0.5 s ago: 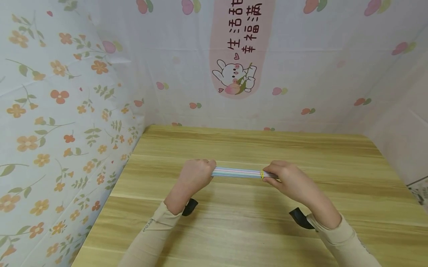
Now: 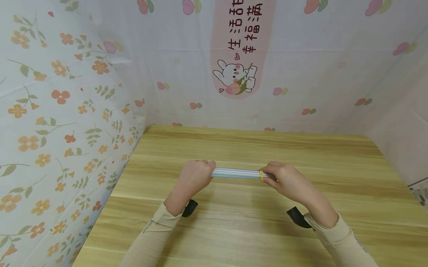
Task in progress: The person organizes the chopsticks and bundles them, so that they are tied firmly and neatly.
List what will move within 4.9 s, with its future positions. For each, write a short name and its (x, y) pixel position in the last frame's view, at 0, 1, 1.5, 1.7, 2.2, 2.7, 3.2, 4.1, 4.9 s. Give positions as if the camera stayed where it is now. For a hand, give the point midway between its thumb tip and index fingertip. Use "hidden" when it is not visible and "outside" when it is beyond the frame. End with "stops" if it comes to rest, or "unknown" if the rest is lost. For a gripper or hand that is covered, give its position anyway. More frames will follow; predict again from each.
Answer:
right hand: (263, 179) (254, 174) (257, 173) (259, 175) (262, 179) (257, 178) (251, 176) (256, 174) (259, 179)

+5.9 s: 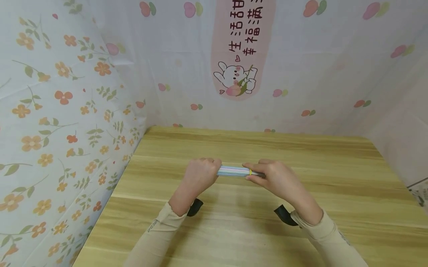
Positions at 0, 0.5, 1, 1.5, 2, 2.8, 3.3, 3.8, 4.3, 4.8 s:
yellow rubber band: (250, 172) (250, 170) (250, 168) (251, 168) (247, 167) (246, 168) (245, 167) (241, 165) (239, 164) (244, 164)
left hand: (217, 169) (219, 167) (215, 165) (218, 164) (220, 164) (222, 163) (219, 162) (218, 159) (217, 164) (218, 168)
right hand: (247, 174) (245, 173) (255, 174) (253, 173) (246, 170) (246, 171) (256, 171) (264, 170) (270, 169) (274, 169)

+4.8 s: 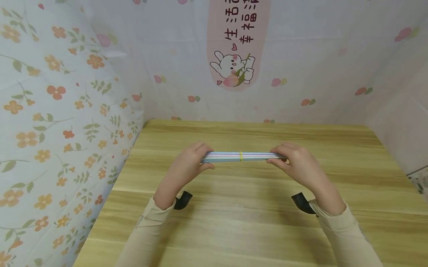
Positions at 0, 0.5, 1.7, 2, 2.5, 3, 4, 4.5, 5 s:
bundle of pastel striped chopsticks: (241, 156) (243, 158) (239, 168) (239, 171) (238, 175) (238, 178) (238, 183) stops
yellow rubber band: (241, 156) (243, 158) (237, 168) (237, 171) (237, 175) (236, 178) (236, 183) stops
left hand: (215, 161) (215, 159) (211, 168) (212, 172) (212, 175) (213, 177) (212, 181) stops
right hand: (272, 161) (275, 163) (270, 173) (269, 176) (268, 178) (266, 181) (264, 187) stops

